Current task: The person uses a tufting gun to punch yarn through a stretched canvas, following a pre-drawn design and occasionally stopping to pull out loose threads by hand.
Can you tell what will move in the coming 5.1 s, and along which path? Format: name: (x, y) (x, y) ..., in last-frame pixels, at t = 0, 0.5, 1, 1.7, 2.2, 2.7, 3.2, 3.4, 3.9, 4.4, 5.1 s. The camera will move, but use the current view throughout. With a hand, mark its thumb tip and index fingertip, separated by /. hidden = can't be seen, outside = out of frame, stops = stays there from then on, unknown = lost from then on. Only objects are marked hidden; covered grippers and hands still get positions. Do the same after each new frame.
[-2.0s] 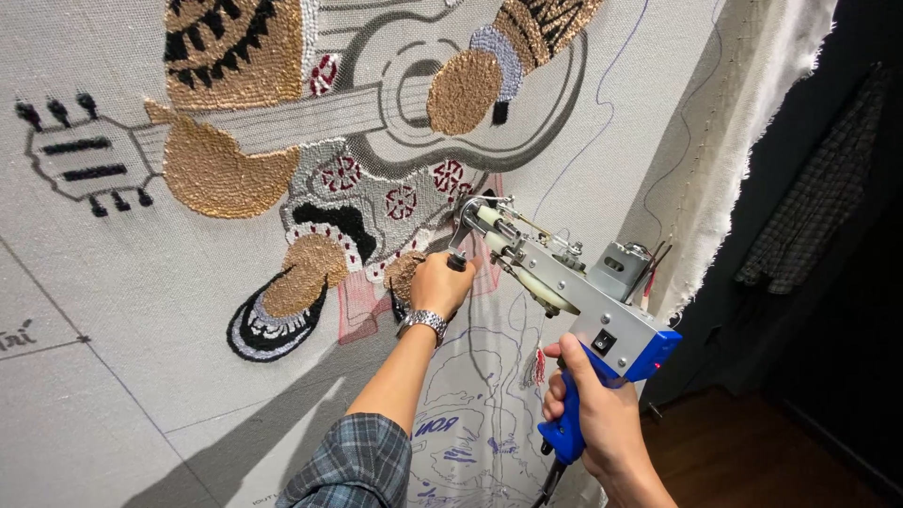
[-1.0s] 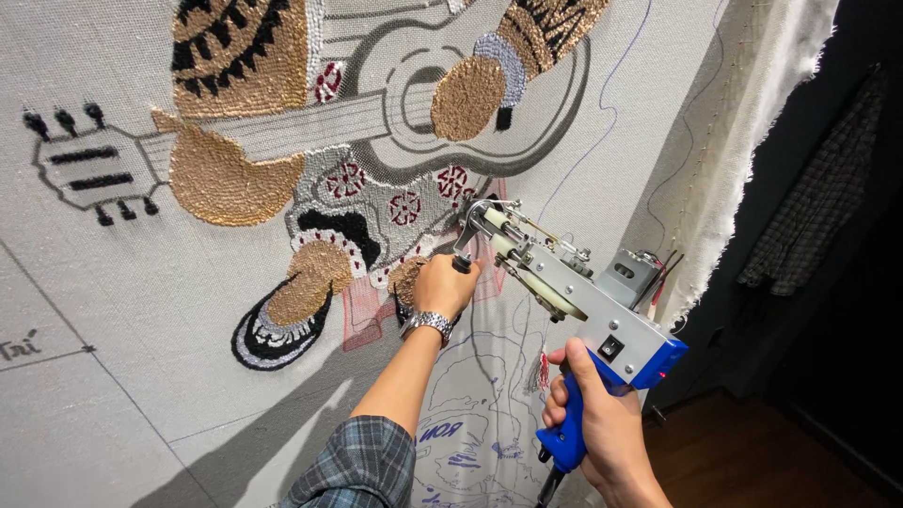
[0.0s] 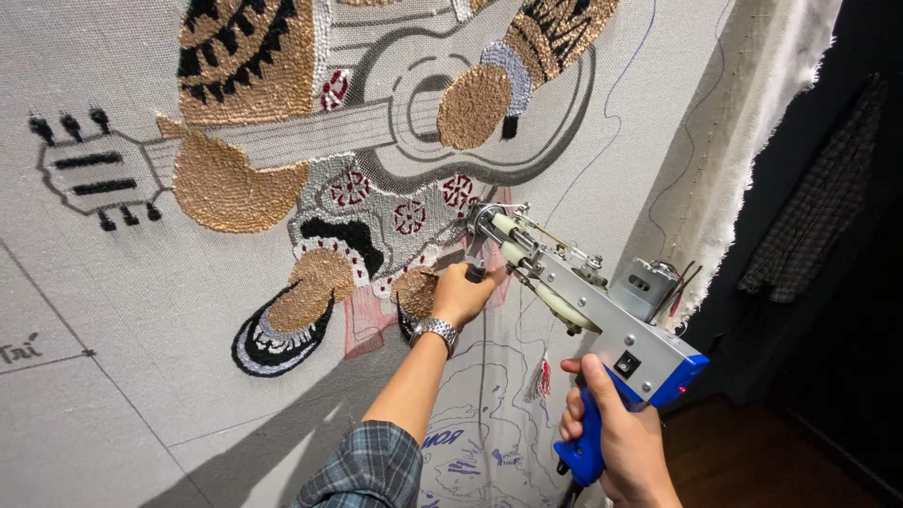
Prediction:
blue and silver tufting gun: (604, 317) (666, 325) (669, 323) (653, 317) (589, 315) (583, 320) (587, 318) (586, 319) (597, 321) (669, 321) (656, 317)
left hand: (504, 274)/(489, 284) (553, 292)/(556, 295) (551, 291)/(548, 284) (540, 287)/(540, 283) (508, 273)/(507, 281) (497, 273)/(494, 274) (501, 265)/(500, 267) (502, 263)/(499, 268) (506, 267)/(505, 273) (554, 285)/(553, 292) (555, 295)/(541, 292)
right hand: (589, 361)/(564, 367) (684, 385)/(637, 385) (692, 382)/(641, 383) (671, 373)/(626, 376) (573, 367)/(581, 382) (564, 368)/(571, 381) (567, 363)/(575, 384) (565, 365)/(575, 396) (576, 364)/(580, 379) (689, 379)/(642, 373) (680, 371)/(633, 376)

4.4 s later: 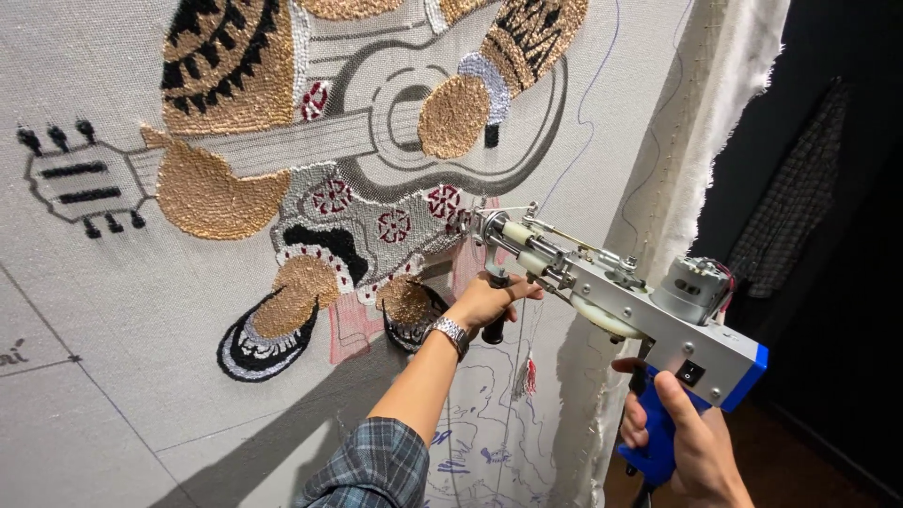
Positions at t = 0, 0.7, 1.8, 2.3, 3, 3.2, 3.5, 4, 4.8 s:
blue and silver tufting gun: (643, 316) (631, 313) (572, 307) (596, 310) (661, 313) stops
left hand: (535, 286)/(535, 293) (536, 296)/(523, 294) (490, 274)/(480, 280) (508, 277)/(504, 280) (517, 258)/(523, 267) (456, 215)/(478, 223) (466, 211)/(473, 215) (482, 244)/(485, 245) (472, 220)/(467, 227)
right hand: (661, 370)/(620, 367) (653, 364)/(611, 371) (559, 343)/(551, 364) (594, 352)/(571, 356) (692, 369)/(635, 363) (690, 370)/(633, 366) (684, 372)/(634, 370) (689, 373)/(636, 369) (681, 380)/(635, 379)

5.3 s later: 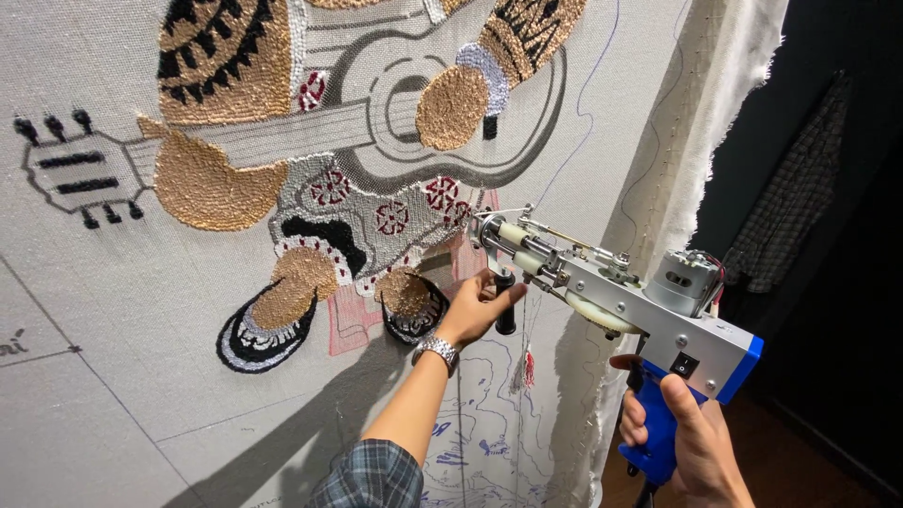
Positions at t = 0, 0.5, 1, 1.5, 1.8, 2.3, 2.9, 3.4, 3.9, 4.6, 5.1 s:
blue and silver tufting gun: (641, 312) (634, 303) (633, 300) (630, 298) (607, 293) (586, 288) (577, 296) (580, 294) (585, 298) (649, 317) (602, 326)
left hand: (521, 292)/(512, 284) (529, 294)/(523, 300) (527, 299)/(519, 303) (528, 298)/(517, 302) (520, 287)/(508, 287) (504, 277)/(498, 272) (498, 278)/(493, 273) (500, 274)/(495, 268) (502, 274)/(499, 266) (531, 289)/(535, 296) (478, 317)/(485, 327)
right hand: (670, 372)/(620, 368) (662, 362)/(619, 365) (666, 363)/(616, 363) (659, 357)/(614, 357) (612, 342)/(591, 344) (577, 333)/(560, 341) (560, 341)/(567, 360) (563, 340)/(568, 357) (566, 341)/(570, 357) (663, 375)/(625, 369) (646, 368)/(598, 367)

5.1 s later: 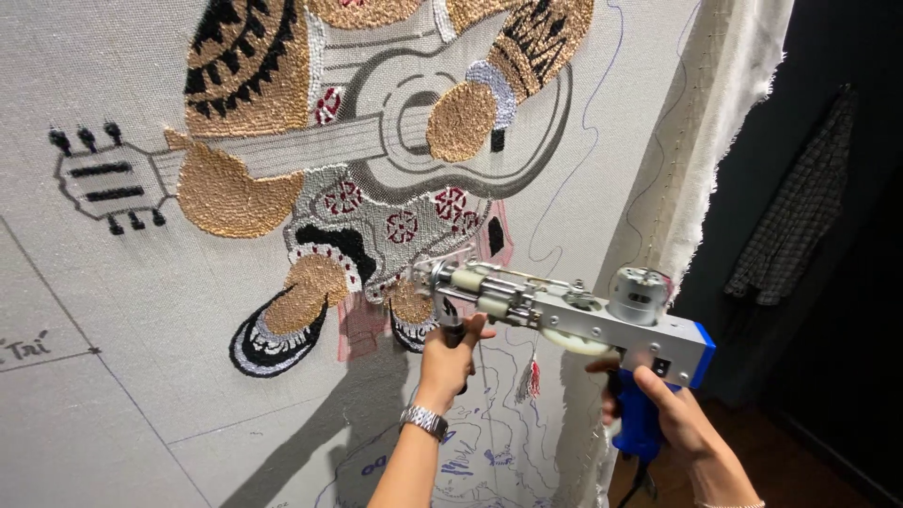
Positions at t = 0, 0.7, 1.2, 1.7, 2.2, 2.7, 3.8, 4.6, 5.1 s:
blue and silver tufting gun: (600, 327) (373, 381) (387, 386) (415, 379) (480, 390) (556, 368) (641, 307) (636, 283) (624, 277)
left hand: (479, 318)/(487, 329) (305, 448)/(311, 445) (308, 448)/(302, 435) (335, 439)/(340, 435) (387, 432)/(395, 433) (449, 402)/(456, 398) (531, 307)/(511, 308) (521, 274)/(514, 276) (512, 270)/(506, 273)
right hand: (641, 367)/(597, 367) (467, 267)/(473, 218) (468, 270)/(472, 219) (527, 280)/(495, 286) (543, 405)/(529, 420) (611, 384)/(581, 409) (677, 347)/(636, 370) (664, 323)/(626, 344) (646, 320)/(614, 343)

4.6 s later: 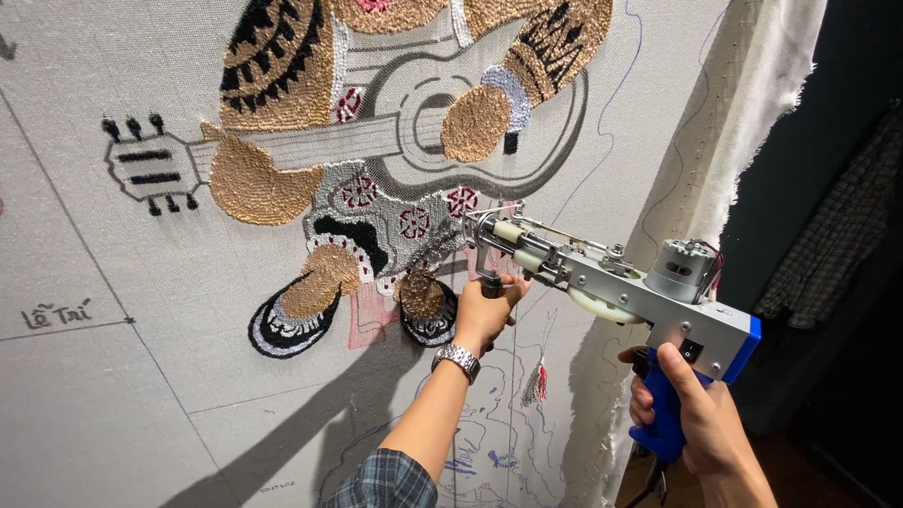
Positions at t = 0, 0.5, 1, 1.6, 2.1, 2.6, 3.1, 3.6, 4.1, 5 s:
blue and silver tufting gun: (642, 302) (630, 295) (620, 292) (635, 286) (623, 279) (648, 290) (637, 288) (622, 281) (562, 290) (567, 292)
left hand: (527, 285)/(521, 287) (518, 281)/(512, 284) (515, 280)/(507, 283) (516, 275)/(509, 277) (509, 272)/(503, 275) (523, 277)/(516, 279) (517, 279)/(511, 280) (508, 271)/(503, 276) (484, 263)/(482, 268) (485, 262)/(481, 264)
right hand: (666, 345)/(627, 363) (648, 340)/(615, 362) (636, 332)/(604, 355) (656, 329)/(620, 353) (640, 321)/(607, 347) (672, 332)/(627, 356) (659, 329)/(620, 352) (633, 320)/(605, 347) (547, 339)/(563, 347) (541, 332)/(546, 351)

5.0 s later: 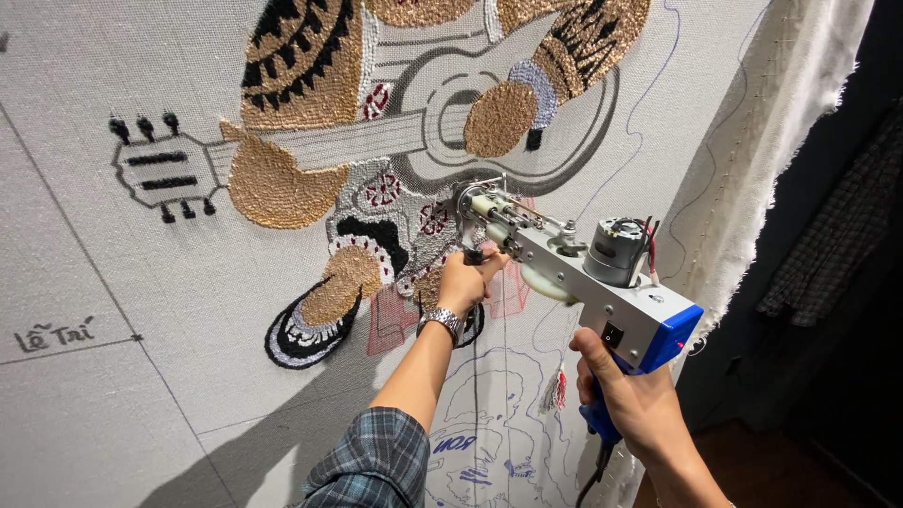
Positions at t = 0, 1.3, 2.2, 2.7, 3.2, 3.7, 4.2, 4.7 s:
blue and silver tufting gun: (597, 291) (643, 294) (654, 294) (644, 282) (604, 272) (604, 277) (606, 279) (629, 276)
left hand: (507, 258)/(501, 260) (522, 272)/(520, 266) (538, 290)/(529, 289) (537, 282)/(528, 282) (520, 257)/(516, 258) (519, 255)/(513, 252) (517, 253)/(509, 254) (523, 261)/(516, 263)
right hand: (580, 334)/(580, 352) (660, 343)/(617, 350) (674, 342)/(631, 357) (660, 327)/(622, 348) (592, 319)/(604, 339) (589, 320)/(591, 339) (592, 321)/(588, 339) (633, 320)/(607, 332)

